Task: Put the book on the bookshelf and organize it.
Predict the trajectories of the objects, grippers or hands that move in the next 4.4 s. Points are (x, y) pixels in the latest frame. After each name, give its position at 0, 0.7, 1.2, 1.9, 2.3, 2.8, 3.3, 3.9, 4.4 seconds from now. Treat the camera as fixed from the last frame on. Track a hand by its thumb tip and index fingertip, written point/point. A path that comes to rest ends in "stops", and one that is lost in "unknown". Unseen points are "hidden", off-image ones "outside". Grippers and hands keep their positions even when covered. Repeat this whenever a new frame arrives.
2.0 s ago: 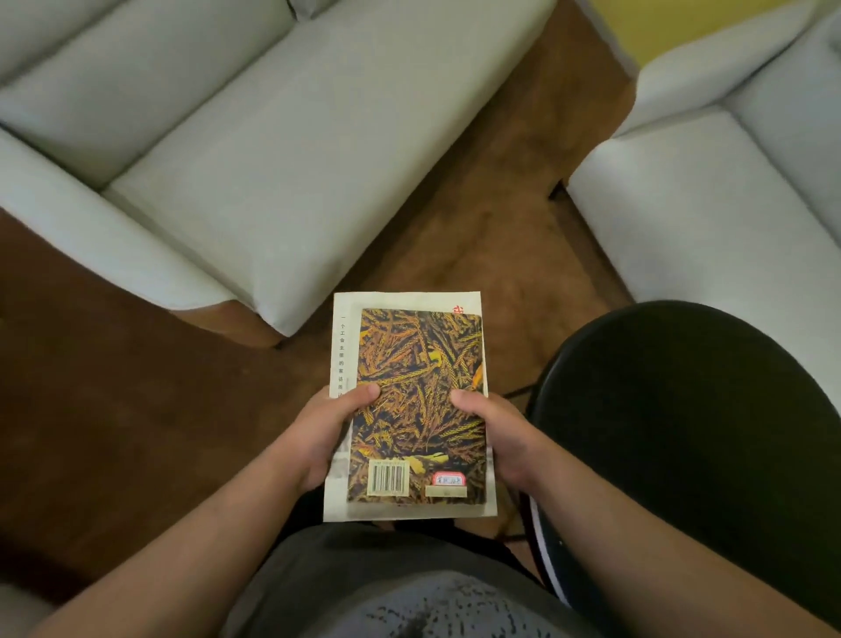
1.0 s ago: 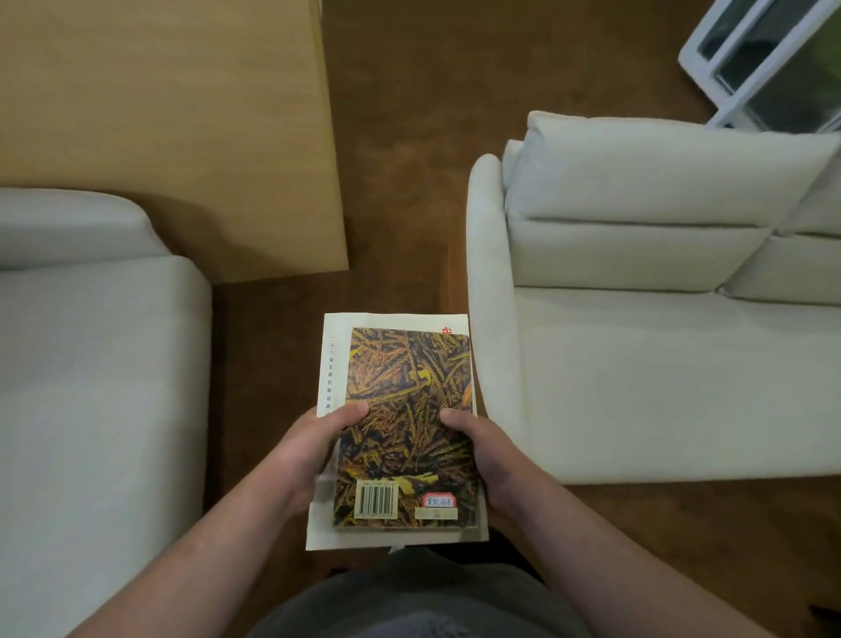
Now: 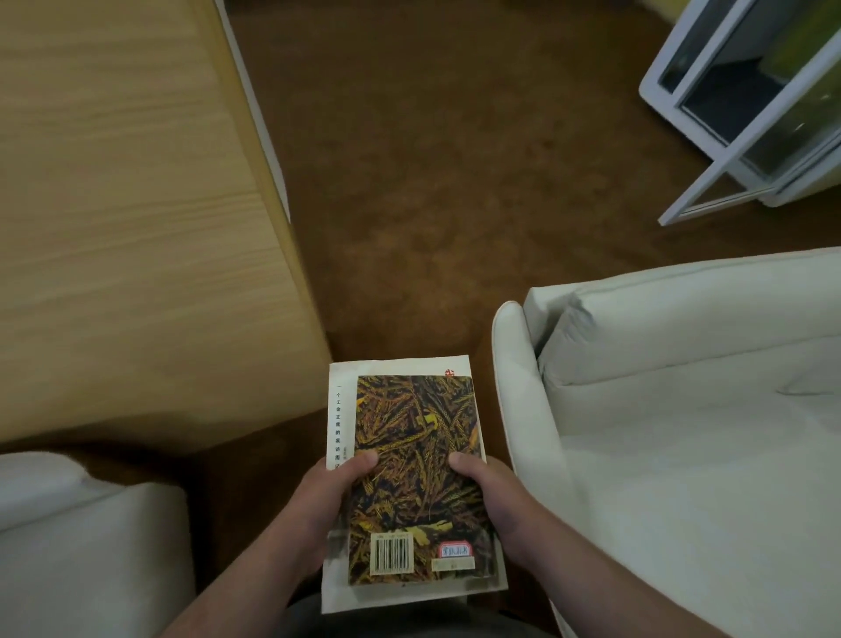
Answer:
dark straw-patterned book: (419, 478) (466, 290) (501, 225) (453, 118) (407, 62) (357, 28) (291, 14) (183, 12) outside
large white book with photos on the back: (409, 474) (459, 286) (496, 221) (447, 116) (402, 61) (353, 29) (287, 15) (180, 15) (139, 2)
left hand: (379, 454)/(373, 450) (442, 262)/(437, 278) (486, 192)/(476, 219) (437, 89)/(431, 121) (389, 30)/(384, 73) (336, 10)/(337, 36) (274, 6)/(275, 31) (164, 10)/(169, 28) outside/(146, 26)
right hand: (445, 457)/(436, 463) (491, 282)/(481, 290) (524, 218)/(515, 230) (468, 108)/(466, 127) (420, 31)/(424, 77) (363, 17)/(366, 33) outside/(293, 15) (177, 1)/(183, 10) outside/(132, 2)

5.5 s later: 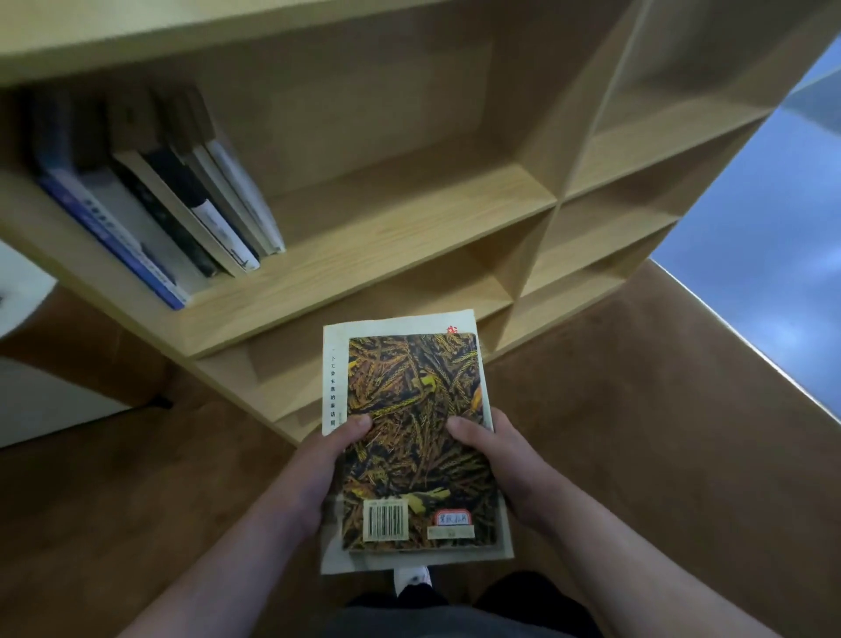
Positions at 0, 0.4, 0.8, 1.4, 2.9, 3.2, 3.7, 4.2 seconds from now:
dark straw-patterned book: (417, 439) (403, 316) (382, 210) (357, 166) (260, 188) (257, 195) (258, 196) (257, 188)
large white book with photos on the back: (409, 434) (396, 312) (374, 201) (357, 145) (268, 168) (262, 171) (266, 178) (268, 178)
left hand: (372, 423)/(380, 433) (366, 300)/(358, 316) (343, 200)/(345, 202) (326, 158)/(318, 163) (304, 202)/(282, 207) (285, 211)/(269, 226) (278, 231)/(281, 249) (275, 230)/(281, 254)
right hand: (440, 427)/(455, 411) (422, 306)/(432, 292) (398, 201)/(402, 186) (369, 178)/(385, 147) (320, 230)/(310, 183) (313, 222)/(303, 181) (312, 221)/(306, 185) (306, 221)/(306, 190)

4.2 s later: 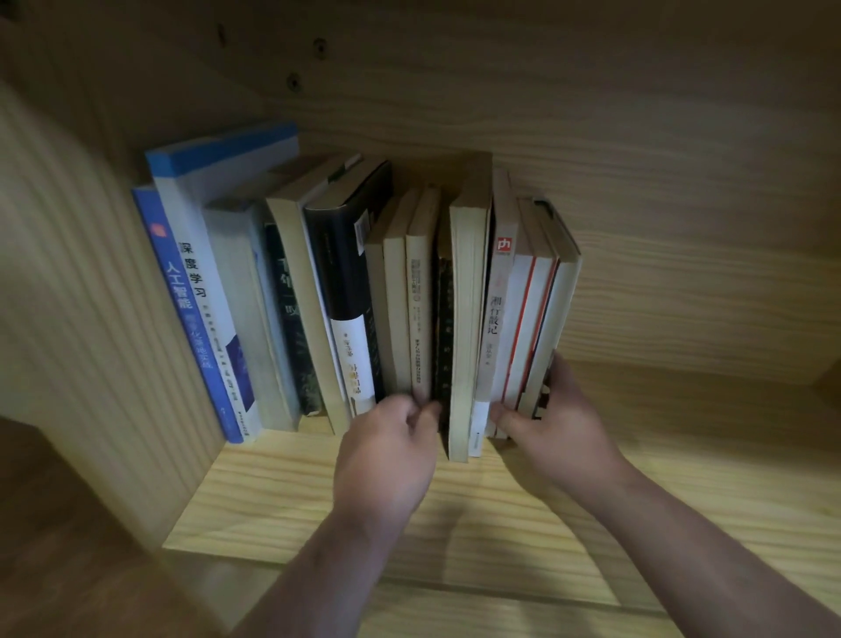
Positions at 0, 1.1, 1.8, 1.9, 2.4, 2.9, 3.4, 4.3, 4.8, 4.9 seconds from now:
dark straw-patterned book: (443, 329) (443, 296) stops
large white book with photos on the back: (467, 322) (460, 299) (460, 299) (460, 299) (460, 299) (460, 299) (460, 299) (458, 315) stops
beige book with red spine logo: (495, 322) (487, 286) (495, 308) stops
bunch of two red books and a white one: (536, 322) (531, 322) (584, 321) (593, 329) (734, 417) (673, 368) (560, 350) (520, 328) (527, 329) (527, 326)
left hand: (433, 398)/(420, 441) (487, 392)/(557, 352) (521, 399)/(569, 363) (535, 400)/(575, 370) (685, 395)/(635, 357) (665, 369)/(620, 341) (603, 423)/(535, 355) (468, 357)/(481, 343) (470, 353)/(466, 336) (465, 355)/(469, 349)
right hand: (485, 405)/(512, 363) (551, 317)/(502, 224) (574, 300)/(655, 264) (601, 310)/(672, 271) (786, 410)/(793, 312) (673, 395)/(716, 343) (577, 355)/(551, 334) (480, 418)/(503, 336) (481, 406)/(520, 316) (474, 411)/(519, 303)

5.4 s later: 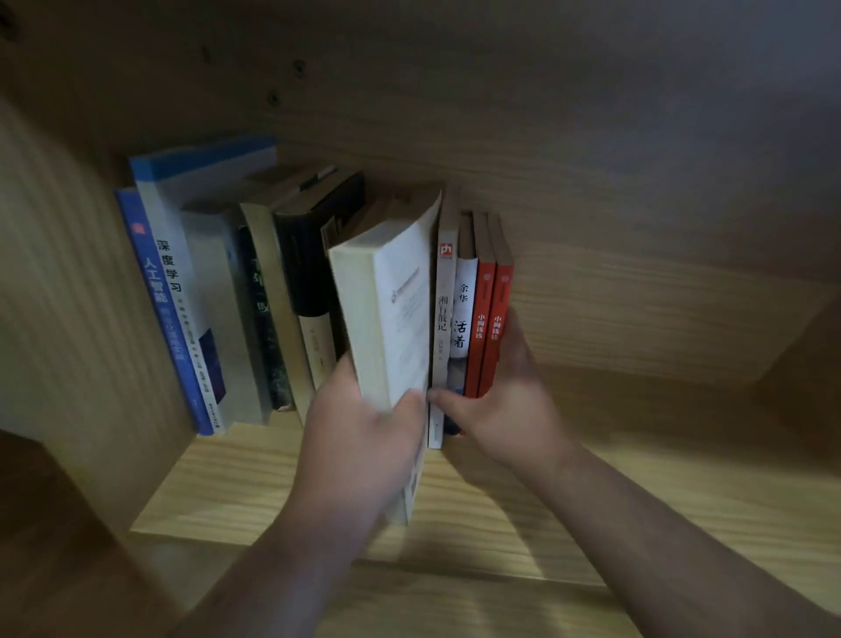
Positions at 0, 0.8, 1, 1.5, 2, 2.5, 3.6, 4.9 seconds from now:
large white book with photos on the back: (390, 342) (321, 383) (325, 383) (319, 400) (547, 405) (686, 323) (500, 325) (480, 352)
beige book with red spine logo: (444, 322) (493, 330) (495, 319) (423, 210) (426, 318) stops
bunch of two red books and a white one: (480, 316) (522, 316) (525, 303) (466, 234) (464, 343) stops
pair of books with goldfish cover: (360, 302) (360, 302) (360, 302) (360, 302) (360, 302) (360, 302) (360, 302) (379, 265)
left hand: (415, 391)/(414, 351) (257, 400)/(256, 351) (250, 394)/(255, 342) (223, 418)/(243, 358) (461, 383)/(467, 346) (474, 347)/(501, 360) (436, 413)/(422, 330) (396, 311)/(336, 264)
right hand: (426, 397)/(482, 302) (454, 363)/(504, 312) (448, 351)/(500, 317) (462, 298)/(462, 281) (620, 412)/(589, 395) (683, 354)/(708, 352) (482, 368)/(470, 337) (418, 254)/(390, 229)

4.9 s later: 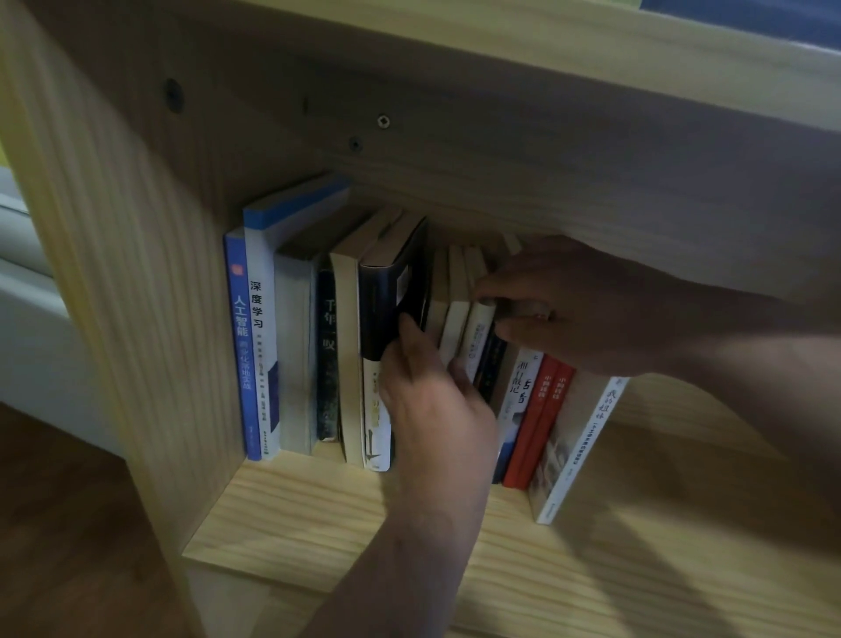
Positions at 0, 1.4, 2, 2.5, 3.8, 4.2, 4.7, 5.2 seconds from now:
pair of books with goldfish cover: (445, 316) (415, 364) (304, 489) (359, 523) (719, 478) (623, 417) (576, 416) (550, 403)
left hand: (458, 362)/(403, 311) (434, 389)/(412, 377) (313, 484)/(268, 454) (283, 488)/(315, 414) (646, 549)/(622, 487) (462, 472)/(399, 423) (476, 445)/(413, 381) (466, 410)/(409, 355)
right hand: (490, 314)/(460, 282) (474, 308)/(446, 293) (422, 301)/(395, 283) (447, 493)/(432, 431) (638, 452)/(673, 460) (581, 433)/(589, 416) (568, 452)/(536, 420) (528, 427)/(494, 404)

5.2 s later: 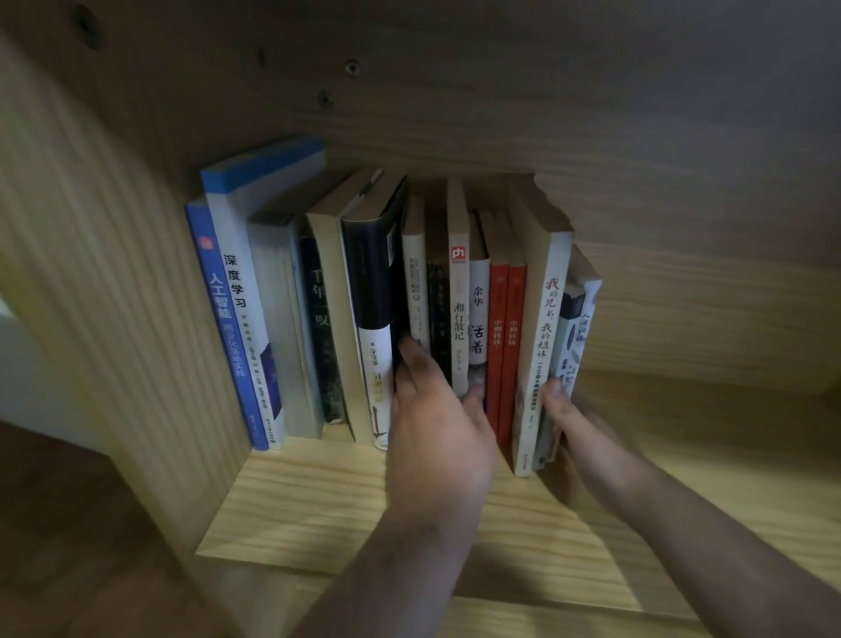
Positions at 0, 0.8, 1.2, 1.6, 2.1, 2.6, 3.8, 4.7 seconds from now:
pair of books with goldfish cover: (569, 355) (560, 395) stops
white book with green stripe: (340, 322) (350, 294) (347, 301) (328, 342) (238, 475) (551, 526) (565, 354) (558, 342)
left hand: (477, 374)/(411, 324) (353, 269)/(340, 189) (341, 255)/(341, 213) (353, 343)/(330, 321) (207, 501)/(171, 462) (484, 480)/(475, 427) (472, 402)/(447, 371) (435, 396)/(331, 335)
right hand: (547, 383)/(507, 366) (454, 247)/(422, 250) (387, 236)/(354, 206) (396, 237)/(360, 216) (373, 292)/(373, 229) (652, 544)/(610, 472) (573, 418)/(561, 369) (526, 434)/(548, 369)

